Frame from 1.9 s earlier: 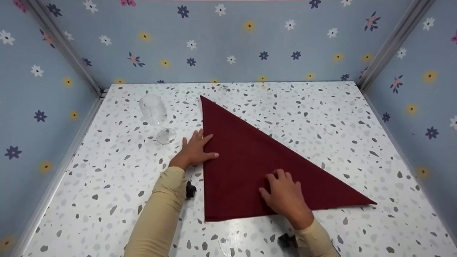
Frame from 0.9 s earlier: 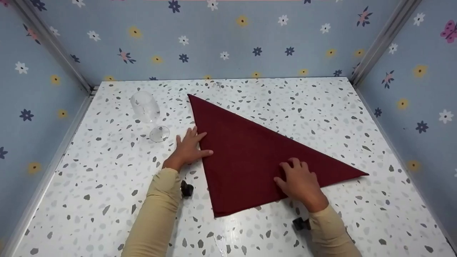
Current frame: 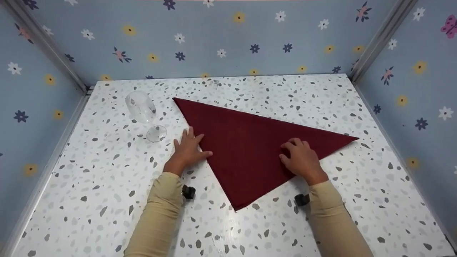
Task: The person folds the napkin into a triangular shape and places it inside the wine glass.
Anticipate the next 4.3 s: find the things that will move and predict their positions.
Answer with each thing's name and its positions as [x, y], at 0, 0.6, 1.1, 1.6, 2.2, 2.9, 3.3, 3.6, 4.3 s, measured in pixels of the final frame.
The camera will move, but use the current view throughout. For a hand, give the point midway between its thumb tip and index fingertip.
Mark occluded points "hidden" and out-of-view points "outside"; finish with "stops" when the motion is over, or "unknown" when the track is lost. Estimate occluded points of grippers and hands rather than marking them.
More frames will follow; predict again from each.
dark red cloth napkin: [252, 144] [252, 145] [252, 144] [254, 140] [256, 135] stops
left hand: [202, 140] [207, 148] [210, 159] [214, 156] [218, 152] [221, 152] [225, 156] [229, 158] [238, 167]
right hand: [276, 148] [274, 156] [269, 163] [272, 157] [276, 148] [277, 145] [278, 144] [279, 144] [274, 152]

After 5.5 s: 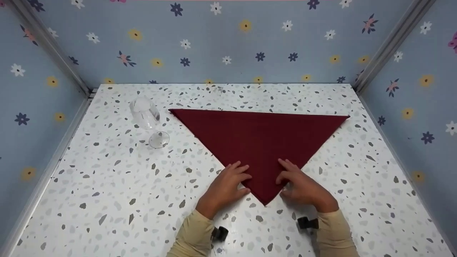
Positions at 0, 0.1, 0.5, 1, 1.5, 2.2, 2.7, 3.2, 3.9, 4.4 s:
left hand: [245, 180] [245, 180] [245, 181] [245, 182] [245, 182] [245, 181] [246, 177] [246, 174] [245, 169] [244, 173]
right hand: [276, 185] [276, 186] [277, 185] [274, 183] [272, 182] [271, 180] [271, 176] [267, 176] [268, 173] [268, 171]

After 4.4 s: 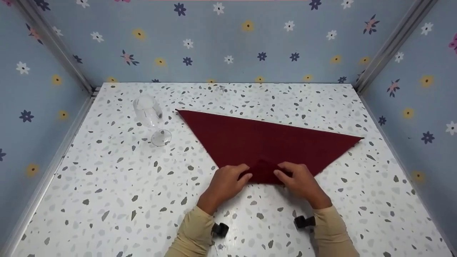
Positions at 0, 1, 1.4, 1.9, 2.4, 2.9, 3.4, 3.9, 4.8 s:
left hand: [245, 171] [243, 166] [241, 166] [241, 171] [238, 174] stops
right hand: [269, 169] [276, 174] [277, 176] [278, 174] [278, 174] [277, 176] [277, 182] stops

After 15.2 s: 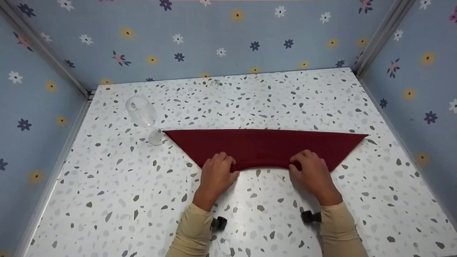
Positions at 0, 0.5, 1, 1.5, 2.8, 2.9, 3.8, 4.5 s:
right hand: [285, 161] [286, 160] [287, 158] [289, 156] [288, 159] [288, 159] [291, 154] [291, 153]

